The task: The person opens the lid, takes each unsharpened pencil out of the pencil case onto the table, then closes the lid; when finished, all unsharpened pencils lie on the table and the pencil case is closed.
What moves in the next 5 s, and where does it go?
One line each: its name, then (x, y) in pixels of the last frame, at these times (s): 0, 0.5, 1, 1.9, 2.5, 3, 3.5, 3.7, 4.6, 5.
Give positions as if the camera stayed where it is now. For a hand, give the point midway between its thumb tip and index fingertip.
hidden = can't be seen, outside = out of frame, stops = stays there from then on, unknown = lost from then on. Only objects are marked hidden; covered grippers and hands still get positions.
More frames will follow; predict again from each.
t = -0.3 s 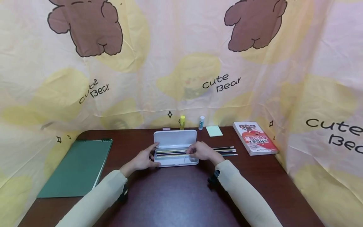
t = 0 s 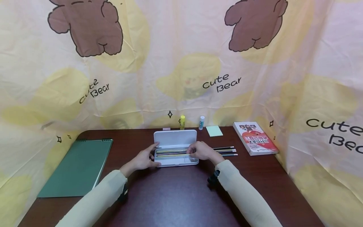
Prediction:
yellow pencil: (176, 155) (179, 154) (192, 152) (218, 154) (220, 157) stops
right hand: (192, 156) (195, 154) (206, 152) (232, 153) (235, 157) (233, 155) (224, 150) (219, 149) (196, 152) (193, 153)

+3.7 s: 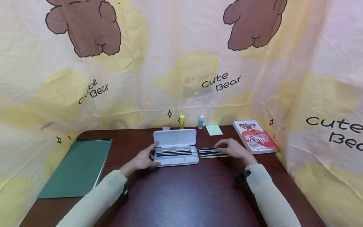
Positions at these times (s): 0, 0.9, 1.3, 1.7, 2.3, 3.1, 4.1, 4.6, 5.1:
dark green pencil: hidden (176, 155) (176, 155) (176, 155) (175, 155) (176, 155) (176, 154) (184, 152) (198, 150)
right hand: (219, 148) (195, 151) (193, 152) (192, 153) (192, 153) (192, 155) (193, 155) (199, 152) (215, 149)

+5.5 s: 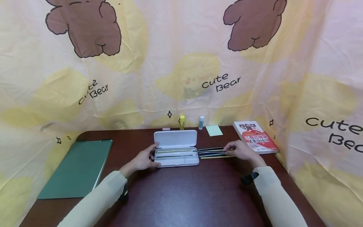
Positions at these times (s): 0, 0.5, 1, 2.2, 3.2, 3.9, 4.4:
dark green pencil: (212, 151) (220, 157) stops
right hand: (228, 152) (236, 157) (235, 158) (204, 149) (192, 156) stops

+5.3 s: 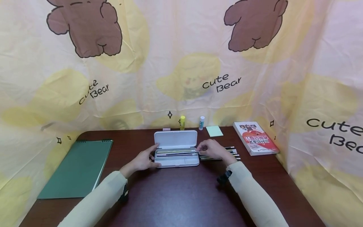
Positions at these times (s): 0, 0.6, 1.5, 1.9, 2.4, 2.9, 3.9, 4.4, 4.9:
black pencil: (184, 153) (202, 152) (221, 158) stops
right hand: (201, 152) (218, 152) (237, 158) (237, 160) (235, 159) (220, 150) (193, 155) stops

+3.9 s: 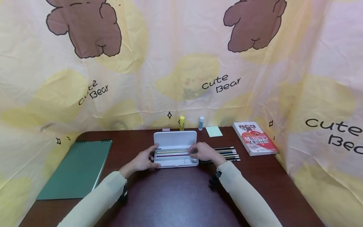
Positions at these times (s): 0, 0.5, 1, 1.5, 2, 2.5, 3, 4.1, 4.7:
pink pencil: (176, 156) (176, 157) (176, 157) (176, 157) (179, 155) (190, 152) (207, 152) (221, 164) (222, 163)
right hand: (192, 155) (192, 158) (192, 157) (193, 156) (194, 155) (205, 152) (224, 152) (237, 162) (225, 154)

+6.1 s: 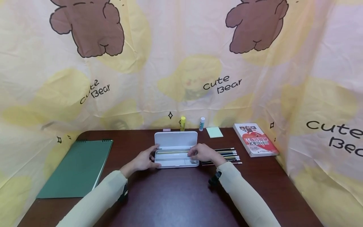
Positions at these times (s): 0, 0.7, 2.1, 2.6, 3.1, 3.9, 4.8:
dark blue pencil: hidden (176, 157) (191, 155) (206, 155) (219, 161) (222, 166) (224, 168)
right hand: (192, 158) (192, 158) (207, 154) (223, 155) (234, 160) (238, 164) (223, 154)

